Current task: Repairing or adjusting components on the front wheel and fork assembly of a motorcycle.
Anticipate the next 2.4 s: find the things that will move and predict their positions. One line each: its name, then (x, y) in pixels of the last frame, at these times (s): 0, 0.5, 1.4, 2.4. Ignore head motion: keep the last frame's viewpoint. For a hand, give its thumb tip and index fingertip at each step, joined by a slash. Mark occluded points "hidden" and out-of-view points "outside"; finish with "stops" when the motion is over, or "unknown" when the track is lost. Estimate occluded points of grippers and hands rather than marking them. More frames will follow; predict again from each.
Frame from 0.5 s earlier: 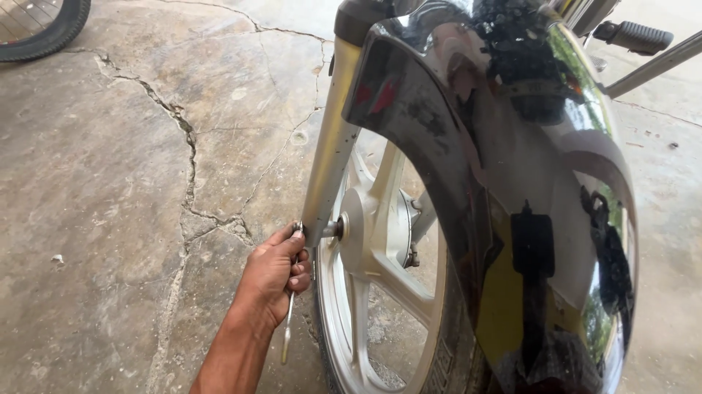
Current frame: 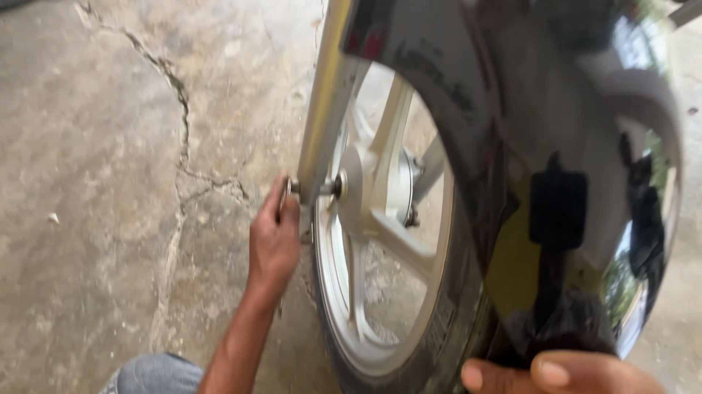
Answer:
silver metal wrench: (283, 208) (280, 270) (282, 193) (282, 201)
left hand: (292, 200)/(279, 180) (283, 188)/(291, 184) (285, 199)/(285, 182) (288, 208)/(280, 187)
right hand: (592, 362)/(542, 347) outside (585, 346)/(535, 337) (569, 345)/(510, 341)

